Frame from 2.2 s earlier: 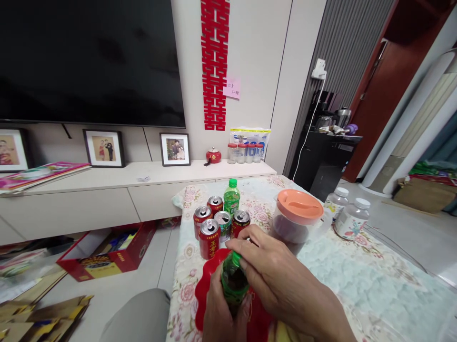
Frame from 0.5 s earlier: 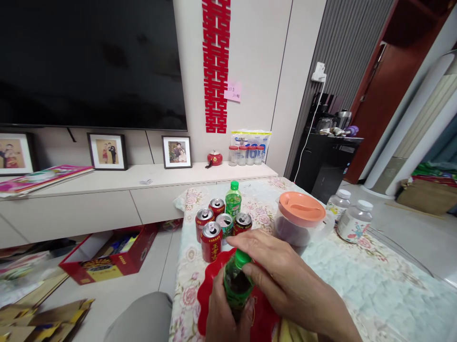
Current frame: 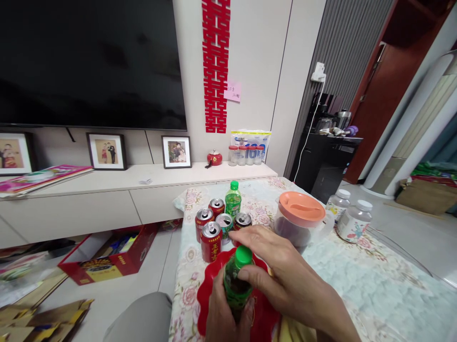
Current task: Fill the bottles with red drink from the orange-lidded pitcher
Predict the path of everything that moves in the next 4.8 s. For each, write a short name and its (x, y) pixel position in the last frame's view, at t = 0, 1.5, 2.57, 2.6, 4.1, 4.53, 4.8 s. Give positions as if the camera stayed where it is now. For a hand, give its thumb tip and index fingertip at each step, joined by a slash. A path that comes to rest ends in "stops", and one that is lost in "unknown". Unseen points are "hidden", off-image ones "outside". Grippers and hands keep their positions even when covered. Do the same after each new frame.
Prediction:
green bottle cap: (243, 255) (244, 251) (245, 261) (246, 261) (252, 251) (254, 252) (252, 255)
yellow cloth: (294, 332) (294, 332) (294, 332) (294, 332) outside outside outside
left hand: (242, 293)/(224, 269) (245, 293)/(227, 267) (255, 281)/(239, 259) (255, 281)/(239, 259) (255, 279)/(242, 261) (256, 281)/(238, 259) unknown
right hand: (243, 268)/(226, 240) (255, 259)/(243, 242) (253, 264)/(238, 253) (249, 263)/(235, 252) (258, 263)/(247, 242) (263, 273)/(251, 252) (255, 298)/(257, 262)

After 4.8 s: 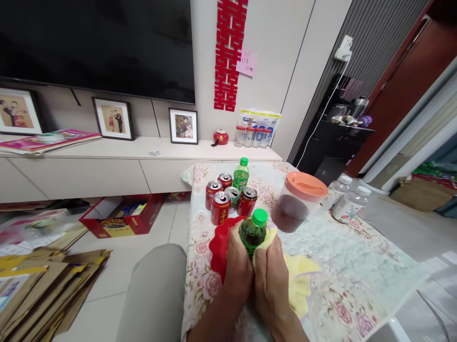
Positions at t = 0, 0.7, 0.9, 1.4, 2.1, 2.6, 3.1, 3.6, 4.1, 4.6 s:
yellow cloth: (293, 277) (277, 280) (276, 277) (270, 274) (268, 267) (271, 273) (275, 284) (274, 288) (269, 280) (272, 283)
right hand: (261, 248)/(263, 223) (257, 210)/(247, 215) (253, 205)/(245, 210) (269, 198)/(257, 208) (254, 234)/(258, 222) (268, 225)/(261, 229) (261, 220)/(262, 230) (264, 233)/(255, 227) (272, 235)/(267, 217) (269, 247)/(260, 235)

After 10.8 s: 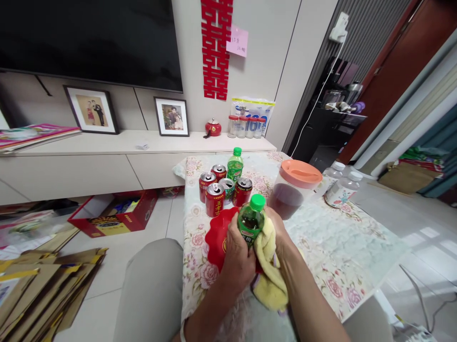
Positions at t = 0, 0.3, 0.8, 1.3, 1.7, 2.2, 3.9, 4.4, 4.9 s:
green plastic bottle: (249, 224) (248, 222) (246, 223) (249, 222) (247, 224) (246, 213) (251, 206) (264, 222) (253, 212)
green bottle cap: (258, 201) (255, 201) (251, 202) (257, 200) (255, 200) (241, 176) (221, 168) (246, 177) (232, 174)
yellow cloth: (269, 266) (269, 272) (263, 261) (264, 260) (266, 268) (270, 263) (282, 281) (292, 287) (286, 284)
left hand: (252, 244)/(238, 215) (251, 243)/(234, 213) (254, 235)/(237, 215) (259, 244)/(242, 216) (252, 242)/(240, 213) (261, 222)/(244, 208) (263, 209)/(238, 189) (285, 235)/(266, 209) (263, 225)/(249, 213)
right hand: (258, 199)/(253, 214) (259, 214)/(254, 216) (264, 231)/(268, 214) (271, 224)/(265, 215) (260, 224)/(253, 220) (270, 232)/(265, 215) (286, 227)/(269, 241) (279, 221)/(265, 226) (285, 231)/(271, 234)

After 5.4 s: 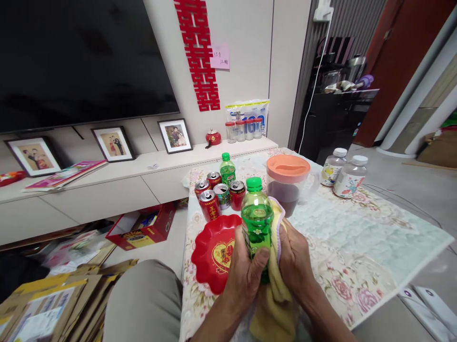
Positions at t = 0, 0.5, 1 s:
green plastic bottle: (257, 228) (286, 259) (300, 268)
green bottle cap: (254, 184) (298, 209) (321, 211)
yellow cloth: (276, 280) (311, 282) (333, 281)
left hand: (265, 244)/(254, 224) (288, 284)/(285, 250) (271, 300)/(263, 253)
right hand: (278, 223)/(263, 218) (302, 214)/(284, 217) (327, 213)/(304, 214)

